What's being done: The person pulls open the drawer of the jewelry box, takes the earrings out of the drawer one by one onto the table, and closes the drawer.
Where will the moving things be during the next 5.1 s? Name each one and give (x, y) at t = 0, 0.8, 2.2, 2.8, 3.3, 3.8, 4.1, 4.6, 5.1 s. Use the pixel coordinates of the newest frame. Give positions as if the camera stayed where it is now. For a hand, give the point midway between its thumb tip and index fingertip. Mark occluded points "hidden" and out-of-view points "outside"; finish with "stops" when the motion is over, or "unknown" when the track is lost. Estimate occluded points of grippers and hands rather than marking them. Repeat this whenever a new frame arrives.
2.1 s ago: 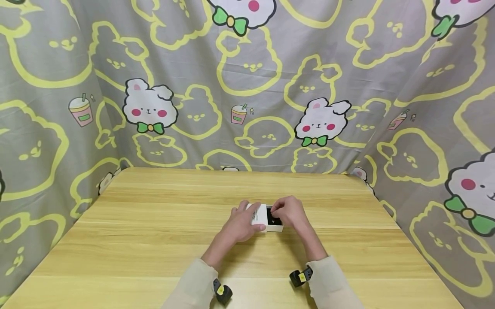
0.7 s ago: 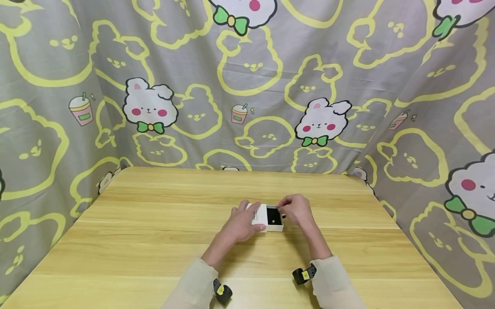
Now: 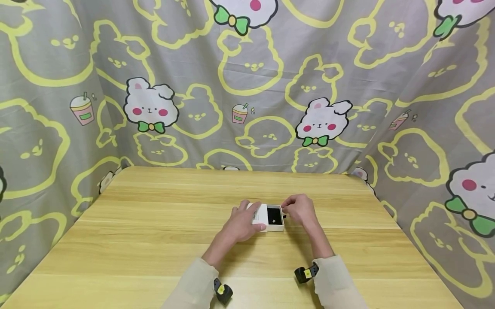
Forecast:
small earring: (282, 209) (292, 212) (300, 216) stops
right hand: (285, 210) (295, 212) (303, 215) (302, 216) (302, 214) (300, 210) (296, 208) (293, 207) (289, 208)

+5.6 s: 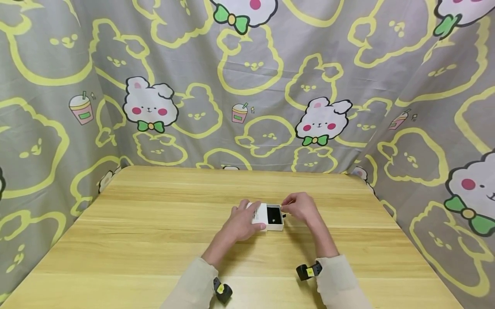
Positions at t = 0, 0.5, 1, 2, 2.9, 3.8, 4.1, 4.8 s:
right hand: (283, 209) (277, 212) (275, 217) (276, 222) stops

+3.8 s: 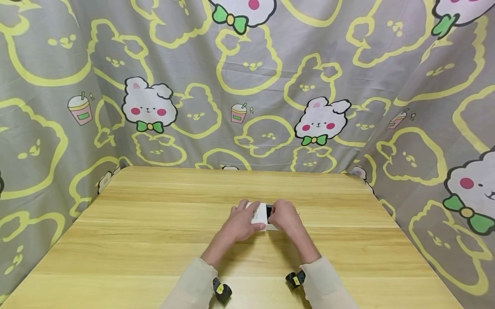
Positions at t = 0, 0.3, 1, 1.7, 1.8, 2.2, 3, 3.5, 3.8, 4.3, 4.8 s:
small earring: hidden hidden hidden hidden hidden hidden hidden hidden (280, 211) (289, 206) (296, 208)
right hand: (275, 222) (274, 222) (274, 222) (275, 221) (276, 221) (275, 220) (275, 219) (278, 215) (281, 211) (291, 205) (299, 208)

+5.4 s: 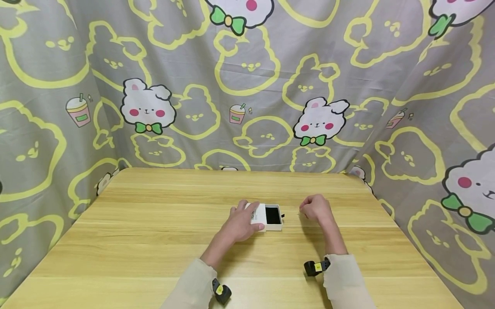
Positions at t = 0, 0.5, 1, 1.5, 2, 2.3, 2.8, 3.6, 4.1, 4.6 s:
right hand: (304, 212) (303, 216) (303, 216) (303, 216) (303, 216) (300, 213) (289, 211) (277, 212) (276, 212) (273, 213)

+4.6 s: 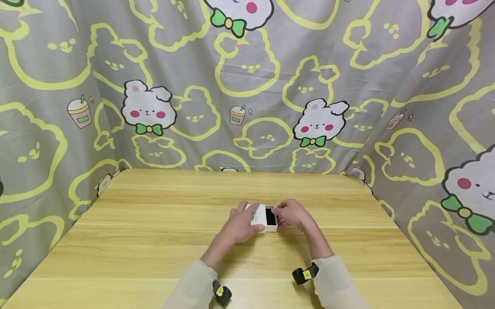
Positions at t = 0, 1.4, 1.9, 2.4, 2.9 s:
right hand: (273, 214) (264, 220) stops

